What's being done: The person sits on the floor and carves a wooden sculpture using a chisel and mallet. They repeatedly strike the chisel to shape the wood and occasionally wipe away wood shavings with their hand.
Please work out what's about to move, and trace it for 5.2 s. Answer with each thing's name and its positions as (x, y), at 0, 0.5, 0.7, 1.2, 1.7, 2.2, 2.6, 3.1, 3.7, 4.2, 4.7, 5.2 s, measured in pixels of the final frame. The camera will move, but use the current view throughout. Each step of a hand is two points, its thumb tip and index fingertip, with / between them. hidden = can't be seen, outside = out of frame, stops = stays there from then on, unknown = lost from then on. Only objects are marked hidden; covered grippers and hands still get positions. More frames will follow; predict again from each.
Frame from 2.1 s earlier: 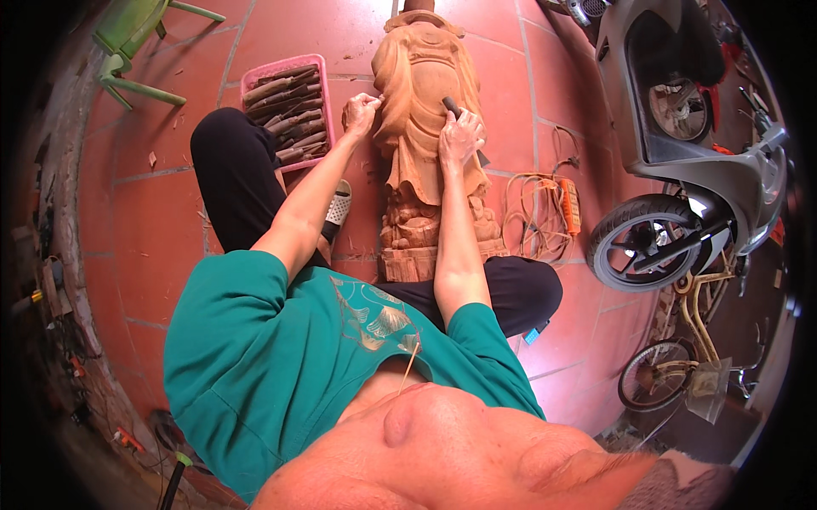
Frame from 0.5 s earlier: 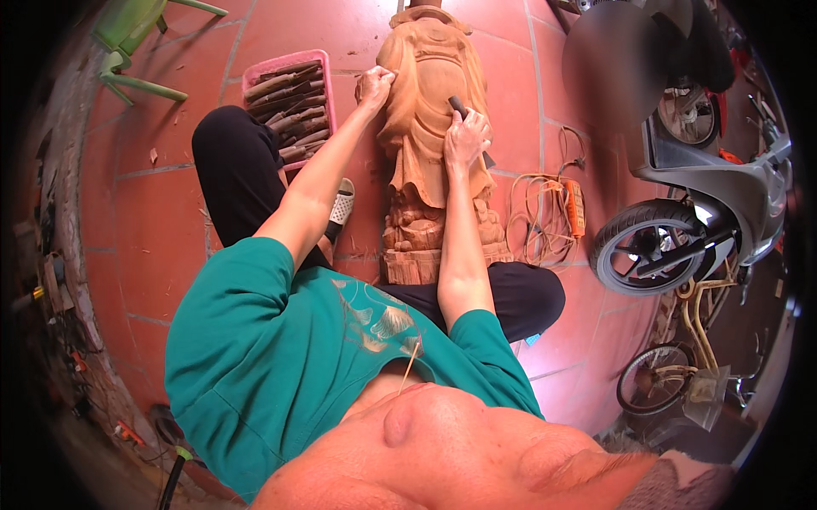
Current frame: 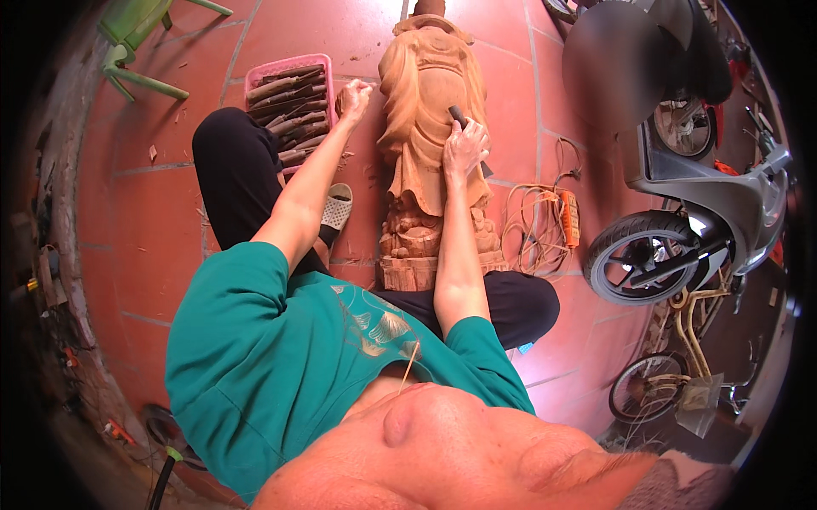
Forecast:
slim carving chisel with brown handle: (359, 92) (358, 93) (356, 85) (364, 81) (381, 76) (362, 90) (377, 92) (373, 85) (367, 107) (367, 101) (368, 68) (368, 89)
left hand: (374, 84)/(368, 87) (373, 85)/(376, 84) (370, 81)/(373, 78) (378, 73)/(384, 71) (388, 75)/(389, 72) (373, 87)/(372, 84) (388, 89)/(384, 88) (385, 81)/(381, 80) (375, 92)/(378, 96) (376, 93)/(378, 97) (385, 69)/(383, 69) (378, 89)/(375, 87)

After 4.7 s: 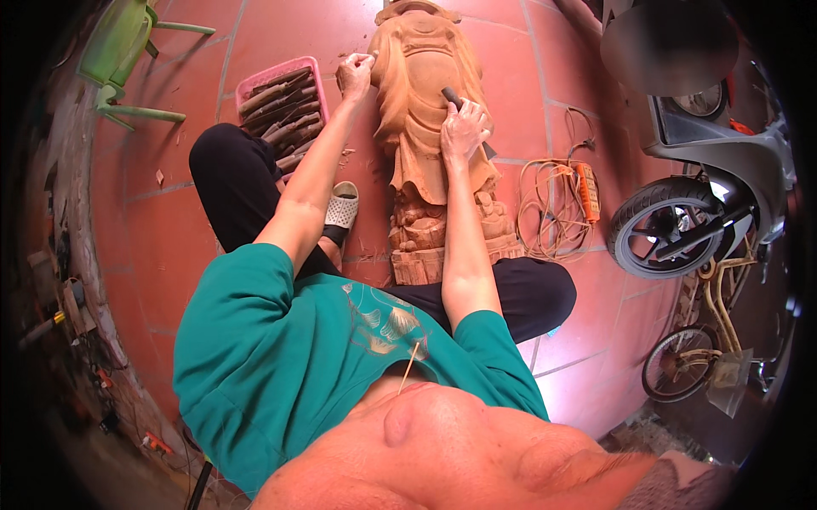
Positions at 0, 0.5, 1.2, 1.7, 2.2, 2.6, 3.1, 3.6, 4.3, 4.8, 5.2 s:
slim carving chisel with brown handle: (360, 62) (363, 84) (358, 107) (379, 103) (387, 100) (383, 87) (374, 89) (376, 117) (375, 107) (380, 100) (382, 87)
left hand: (377, 61)/(375, 62) (374, 82)/(370, 80) (370, 104)/(373, 103) (391, 101)/(388, 100) (399, 102)/(399, 99) (404, 88)/(402, 86) (396, 90)/(401, 91) (399, 108)/(397, 107) (399, 102)/(401, 100) (397, 97)/(401, 98) (397, 88)/(394, 86)

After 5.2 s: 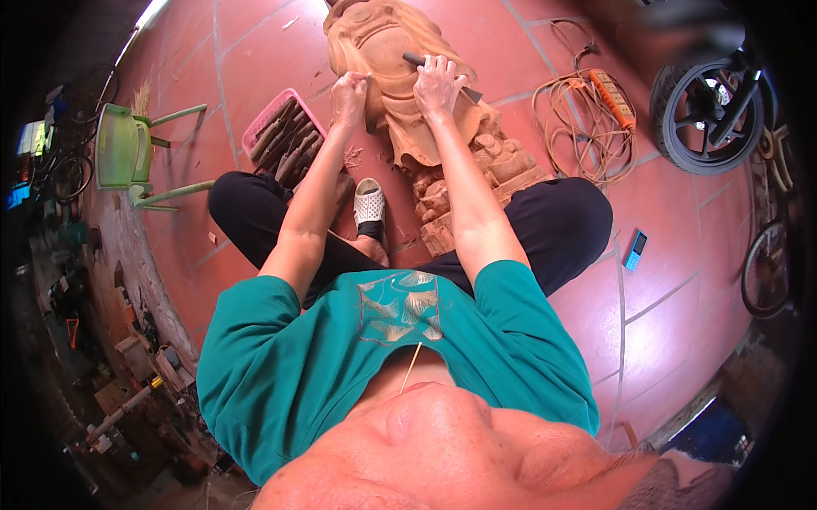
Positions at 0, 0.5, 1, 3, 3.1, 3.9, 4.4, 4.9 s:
wide chisel with thick dark handle: (442, 74) (443, 73) (444, 73) (379, 48) (379, 49) (289, 174) hidden hidden
slim carving chisel with brown handle: (354, 84) (364, 99) (367, 100) (404, 54) (410, 53) (473, 77) (463, 68) (461, 72)
left hand: (368, 79)/(365, 78) (378, 94)/(377, 94) (380, 92)/(379, 92) (369, 29)/(371, 25) (360, 24)/(361, 18) (273, 177)/(274, 175) (263, 137)/(264, 129) (362, 33)/(363, 27)
right hand: (420, 68)/(427, 58) (422, 67)/(429, 58) (422, 67)/(430, 58) (396, 51)/(389, 54) (403, 47)/(395, 50) (470, 60)/(463, 62) (457, 62)/(454, 57) (452, 74)/(452, 66)

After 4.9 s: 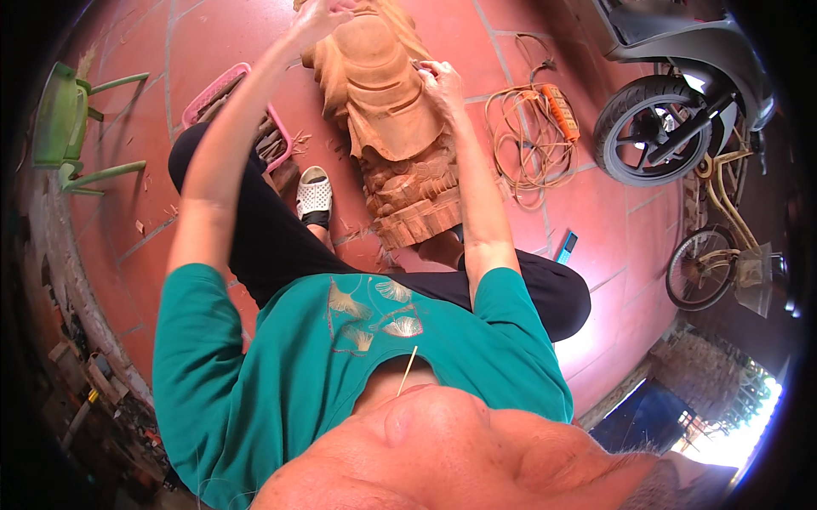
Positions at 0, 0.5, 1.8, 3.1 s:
left hand: (339, 15)/(339, 9) (339, 58)/(324, 48) stops

